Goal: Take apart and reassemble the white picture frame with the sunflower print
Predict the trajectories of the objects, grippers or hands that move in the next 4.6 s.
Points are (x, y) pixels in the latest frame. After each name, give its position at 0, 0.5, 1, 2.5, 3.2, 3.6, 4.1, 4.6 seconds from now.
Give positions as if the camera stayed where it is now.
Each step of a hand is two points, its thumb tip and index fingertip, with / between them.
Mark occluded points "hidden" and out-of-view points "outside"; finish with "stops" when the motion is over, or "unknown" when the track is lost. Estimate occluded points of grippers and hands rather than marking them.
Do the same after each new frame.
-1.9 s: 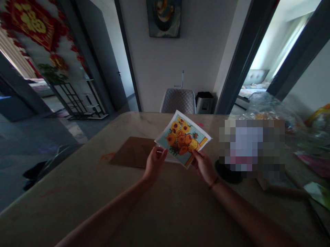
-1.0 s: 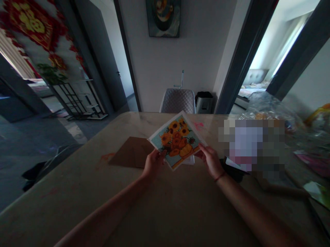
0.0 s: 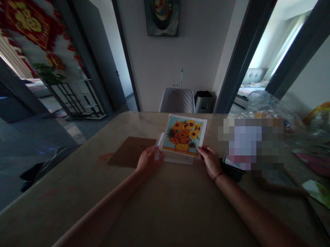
sunflower print: (184, 136) (182, 139) (179, 148) (176, 150) (176, 150) (176, 150) hidden hidden
brown backing board with stand: (131, 152) (131, 152) (131, 152) (131, 152) (137, 151) (142, 140) (166, 153) (167, 156)
left hand: (163, 155)/(163, 154) (161, 155)/(163, 155) (162, 156)/(162, 155) (154, 152)/(153, 148) (144, 153)/(146, 145) (143, 145)/(147, 138) (163, 159)/(172, 155) (166, 154)/(170, 153)
right hand: (197, 148)/(199, 148) (198, 148)/(199, 149) (194, 151)/(194, 152) (195, 154)/(190, 151) (194, 155)/(190, 152) (195, 158)/(187, 153) (190, 156)/(184, 155) (181, 168)/(181, 157)

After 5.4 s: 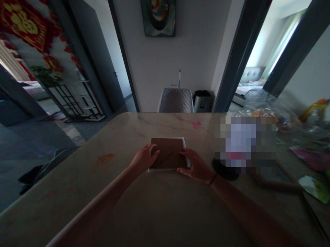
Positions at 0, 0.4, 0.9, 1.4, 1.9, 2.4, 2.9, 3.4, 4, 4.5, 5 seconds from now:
white picture frame: (169, 154) (169, 154) (169, 154) (171, 155) (175, 154) stops
brown backing board with stand: (168, 153) (169, 153) (168, 153) (171, 154) (175, 153) stops
left hand: (158, 151)/(157, 146) (159, 151)/(162, 150) (157, 150)/(157, 148) (154, 151)/(156, 145) (158, 154)/(163, 150) (160, 156)/(162, 150) (161, 157)/(162, 150) (162, 156)/(163, 149) (162, 157)/(164, 149) (161, 159)/(164, 151) (154, 156)/(159, 149)
right hand: (179, 171)/(180, 154) (180, 170)/(180, 153) (182, 166)/(181, 155) (185, 160)/(183, 154) (187, 156)/(187, 148) (187, 156)/(187, 147) (187, 156)/(187, 147) (186, 157)/(185, 148) (184, 158)/(185, 148) (181, 164)/(184, 149) (176, 175)/(178, 153)

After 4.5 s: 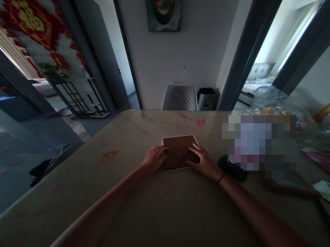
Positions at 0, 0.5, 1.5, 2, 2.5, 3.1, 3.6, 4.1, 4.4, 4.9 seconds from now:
white picture frame: (181, 152) (182, 152) (181, 142) (191, 140) (188, 141) (190, 141) (173, 144) (176, 146) (176, 146) (183, 144)
brown backing board with stand: (181, 152) (181, 151) (183, 141) hidden hidden hidden (173, 142) (176, 146) (176, 146) (183, 143)
left hand: (165, 157)/(168, 149) (158, 153)/(163, 146) (160, 145)/(163, 143) (167, 152)/(168, 149) (177, 164)/(176, 150) (177, 164)/(178, 153) (154, 145)/(156, 142) (155, 148)/(155, 134) (156, 148)/(155, 135) (168, 155)/(165, 149)
right hand: (186, 163)/(189, 148) (180, 174)/(182, 151) (187, 158)/(185, 144) (191, 151)/(190, 155) (189, 155)/(190, 146) (185, 158)/(186, 150) (182, 160)/(181, 148) (196, 153)/(195, 138) (198, 152)/(198, 137) (196, 147)/(197, 143)

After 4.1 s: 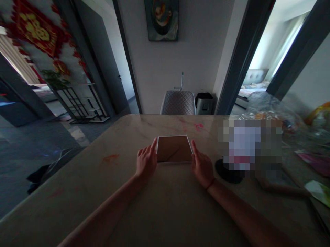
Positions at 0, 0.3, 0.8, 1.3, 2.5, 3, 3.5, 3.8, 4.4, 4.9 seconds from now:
white picture frame: (174, 150) (175, 150) (181, 147) (185, 141) (175, 148) (175, 148) (176, 147) (175, 139) (176, 140) (173, 141)
brown backing board with stand: (174, 149) (175, 149) (181, 147) (182, 141) hidden hidden hidden hidden hidden hidden
left hand: (155, 152)/(154, 138) (155, 152)/(154, 139) (167, 158)/(164, 152) (159, 152)/(160, 145) (158, 151)/(158, 163) (156, 148)/(158, 152) (164, 153)/(161, 150) (161, 152)/(159, 143) (166, 155)/(154, 139) (163, 159)/(173, 148)
right hand: (193, 156)/(192, 141) (196, 155)/(196, 141) (193, 150)/(194, 147) (184, 161)/(184, 149) (197, 149)/(197, 165) (204, 146)/(203, 161) (190, 154)/(193, 154) (193, 153)/(193, 149) (191, 153)/(191, 152) (189, 155)/(190, 154)

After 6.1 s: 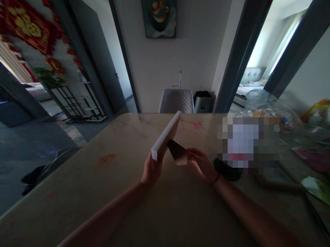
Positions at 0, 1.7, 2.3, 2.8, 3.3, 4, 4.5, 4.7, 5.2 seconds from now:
white picture frame: (166, 135) (170, 156) (173, 156) (173, 156) (175, 156) (178, 155) (180, 153) (181, 155) (181, 157)
brown backing board with stand: (172, 141) (170, 156) (173, 156) (173, 156) (175, 156) (178, 155) (180, 153) (181, 155) (181, 157)
left hand: (162, 153)/(160, 147) (152, 150)/(154, 150) (156, 149)/(157, 151) (155, 151)/(159, 150) (155, 150)/(160, 149) (162, 151)/(164, 150) (163, 152)/(166, 150) (164, 154)/(167, 153) (166, 157)/(169, 155)
right hand: (188, 153)/(186, 152) (194, 147)/(191, 147) (191, 149)/(188, 144) (192, 149)/(189, 144) (192, 148)/(188, 145) (176, 170)/(177, 149) (175, 173)/(172, 156) (176, 169)/(173, 155) (177, 169)/(173, 157)

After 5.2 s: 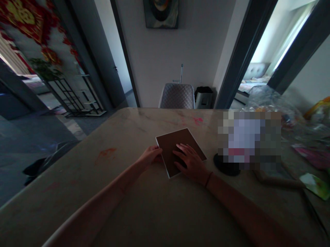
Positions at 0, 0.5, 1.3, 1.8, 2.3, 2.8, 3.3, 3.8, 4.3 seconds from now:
left hand: (166, 151)/(169, 150) (163, 152)/(167, 148) (162, 151)/(166, 147) (164, 152)/(169, 147) (164, 155)/(169, 149) (165, 153)/(169, 148) (165, 153)/(155, 135) (167, 155)/(155, 136) (164, 150)/(158, 139)
right hand: (176, 164)/(172, 152) (176, 163)/(172, 151) (176, 163)/(175, 146) (176, 161)/(175, 146) (175, 162)/(173, 147) (177, 160)/(175, 147) (172, 178)/(171, 152) (175, 171)/(171, 156) (175, 168)/(173, 152)

